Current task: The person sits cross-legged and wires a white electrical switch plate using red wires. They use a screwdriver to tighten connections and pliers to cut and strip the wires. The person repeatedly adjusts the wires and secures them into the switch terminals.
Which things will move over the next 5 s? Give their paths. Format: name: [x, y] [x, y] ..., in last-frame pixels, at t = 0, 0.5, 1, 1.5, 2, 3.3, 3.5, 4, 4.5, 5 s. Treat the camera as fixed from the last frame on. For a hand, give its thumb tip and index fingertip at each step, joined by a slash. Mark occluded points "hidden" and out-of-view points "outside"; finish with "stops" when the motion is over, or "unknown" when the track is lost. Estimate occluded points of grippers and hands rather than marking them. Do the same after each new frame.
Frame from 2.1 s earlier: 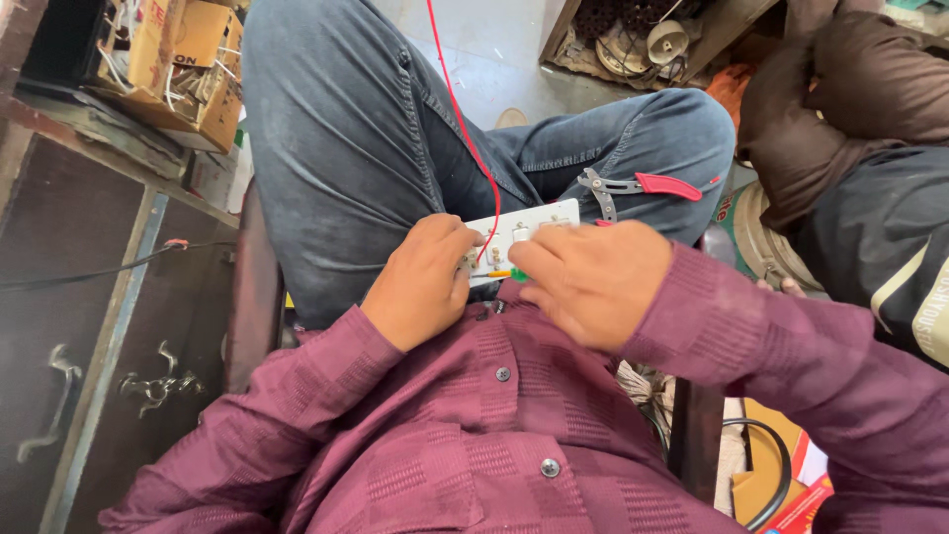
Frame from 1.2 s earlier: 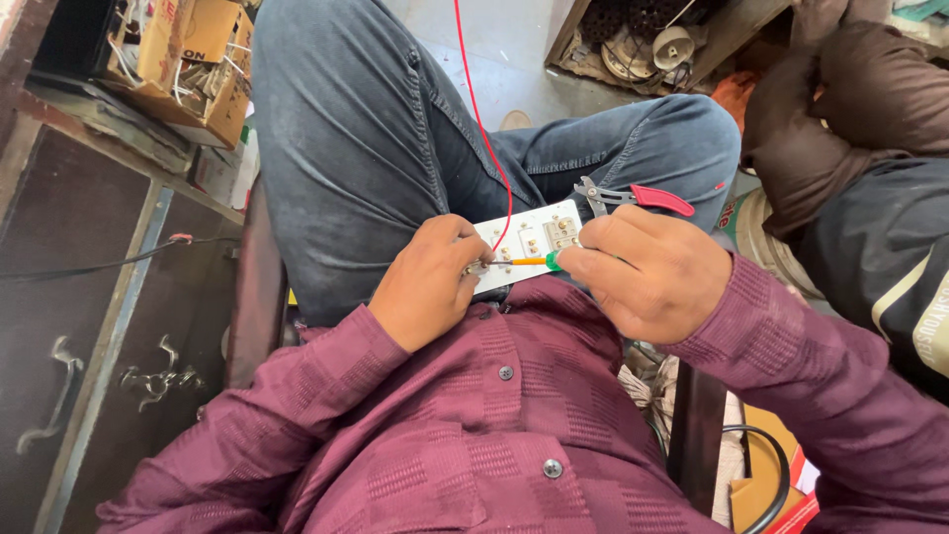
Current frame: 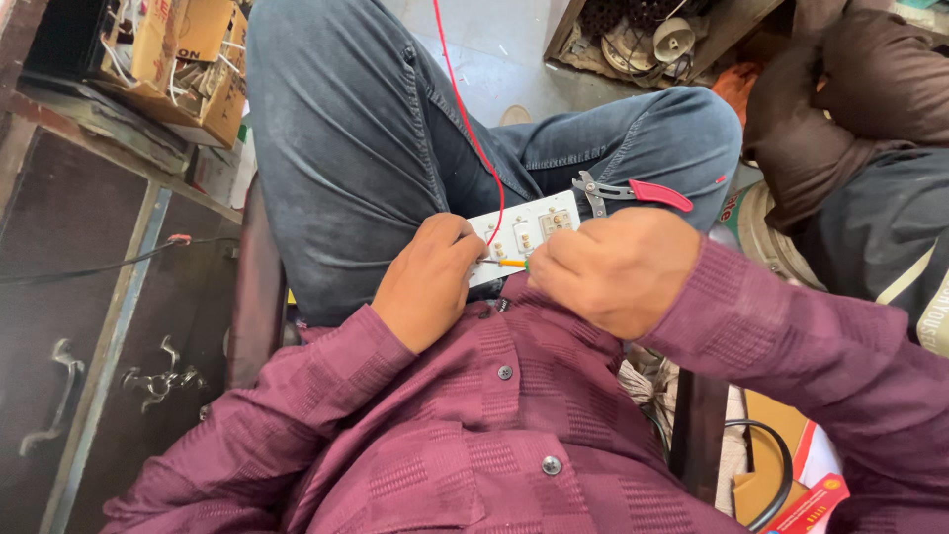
long red wire: [467, 126] [463, 125] [444, 106] [483, 98] [422, 80] [336, 42] [379, 34] [360, 32] [413, 51] [342, 66]
green and yellow screwdriver: [523, 264] [525, 275] [526, 311] [518, 305] stops
red-handled wire stripper: [617, 196] [617, 196] [617, 196] [621, 210] [603, 294] [614, 275] [625, 272] [607, 267] [581, 266] [610, 290]
left hand: [468, 266]/[480, 254] [460, 268]/[479, 249] [456, 232]/[490, 186] [506, 218]/[510, 222] [511, 226]/[507, 222] [506, 231]/[518, 234] [510, 231]/[522, 234] [529, 251]/[521, 226] [513, 231]/[501, 231] [499, 253]/[497, 242]
right hand: [556, 289]/[560, 266] [555, 303]/[554, 288] [560, 328]/[558, 307] [581, 276]/[606, 185] [576, 335]/[566, 277] [547, 301]/[561, 225] [542, 287]/[568, 213] [540, 288]/[563, 226] [524, 301]/[523, 243] [562, 317]/[573, 251]

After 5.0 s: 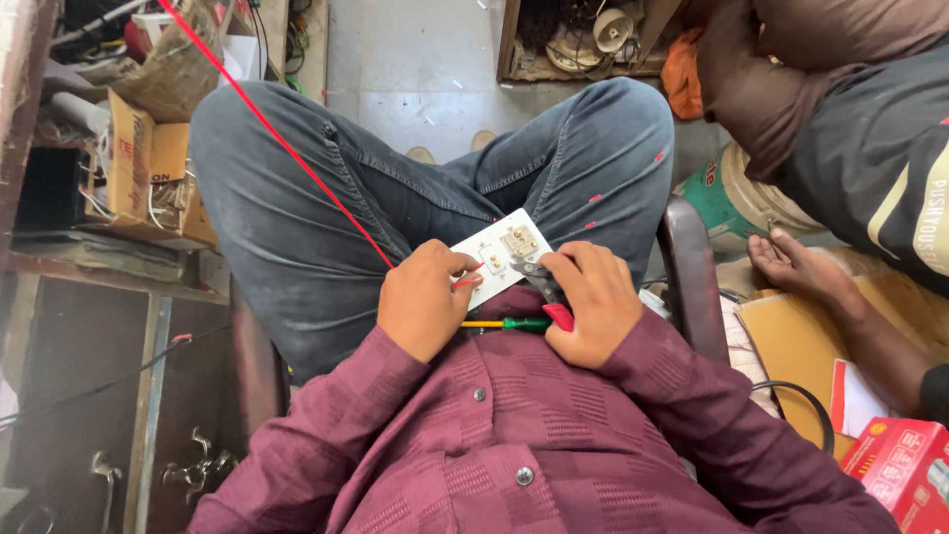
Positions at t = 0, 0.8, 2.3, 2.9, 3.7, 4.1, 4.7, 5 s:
long red wire: [289, 151] [285, 167] outside outside outside outside [618, 69] [607, 42]
red-handled wire stripper: [550, 294] [509, 291] [579, 217] stops
folded banknotes: hidden hidden hidden outside outside outside [290, 406] [279, 383]
dark drawer with metal handle: [193, 442] [193, 442] [193, 442] [193, 442] [193, 442] [193, 442] [193, 442] [220, 425]
left hand: [477, 277]/[473, 267] [458, 282]/[458, 269] [458, 279]/[484, 290] outside outside outside [258, 405]/[257, 403] [263, 384]/[259, 383]
right hand: [552, 323]/[543, 259] [521, 314]/[499, 262] [503, 247]/[491, 236] [609, 180]/[603, 186] [614, 164]/[604, 172] [607, 165]/[597, 176] [623, 171]/[616, 185] [618, 179]/[614, 193]

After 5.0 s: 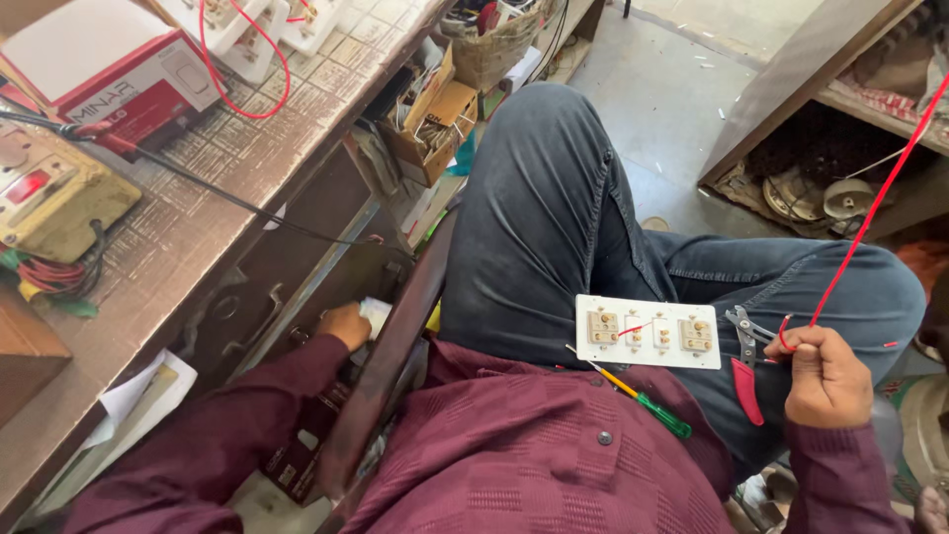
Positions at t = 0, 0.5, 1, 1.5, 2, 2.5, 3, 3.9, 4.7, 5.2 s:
white switch plate: [648, 332] [648, 332] [648, 332] [648, 332] [648, 332] [648, 332] [648, 332] [648, 332] [627, 332] [635, 330]
long red wire: [875, 211] [834, 269] [834, 195] [698, 209] [655, 145] [775, 197] outside [803, 224] [783, 251] [635, 192]
folded banknotes: [375, 316] [391, 284] hidden hidden hidden hidden hidden hidden hidden hidden
dark drawer with metal handle: [334, 319] [318, 317] [374, 282] stops
left hand: [365, 309]/[361, 306] [378, 298]/[379, 287] [328, 301]/[328, 275] [696, 357]/[710, 337] [690, 352]/[702, 338] [689, 356]/[700, 343] [680, 360]/[695, 344] [684, 374]/[719, 362] [599, 320]/[619, 323] [570, 322]/[572, 321]
right hand: [803, 337]/[787, 347] [791, 339]/[776, 347] [771, 338]/[755, 341] [678, 365]/[662, 364] [689, 363]/[695, 338] [700, 368]/[697, 353] [717, 371]/[751, 388] [723, 367]/[747, 393] [688, 352]/[695, 339] [579, 335]/[578, 325]

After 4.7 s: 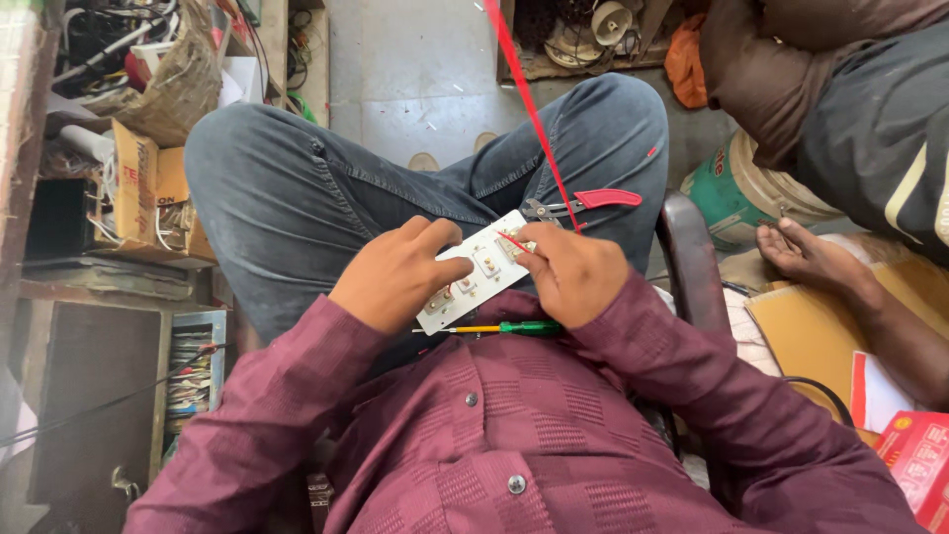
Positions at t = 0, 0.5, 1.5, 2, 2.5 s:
long red wire: [537, 126] [397, 150] [412, 157] [399, 155] [409, 146]
left hand: [442, 281]/[461, 271] [422, 300]/[423, 297] [425, 306]/[417, 297] [417, 289]/[423, 278] [436, 297]/[441, 283]
right hand: [526, 258]/[524, 243] [443, 301]/[437, 292] [440, 303]/[452, 296] [438, 300]/[448, 295] [449, 296]/[459, 291]

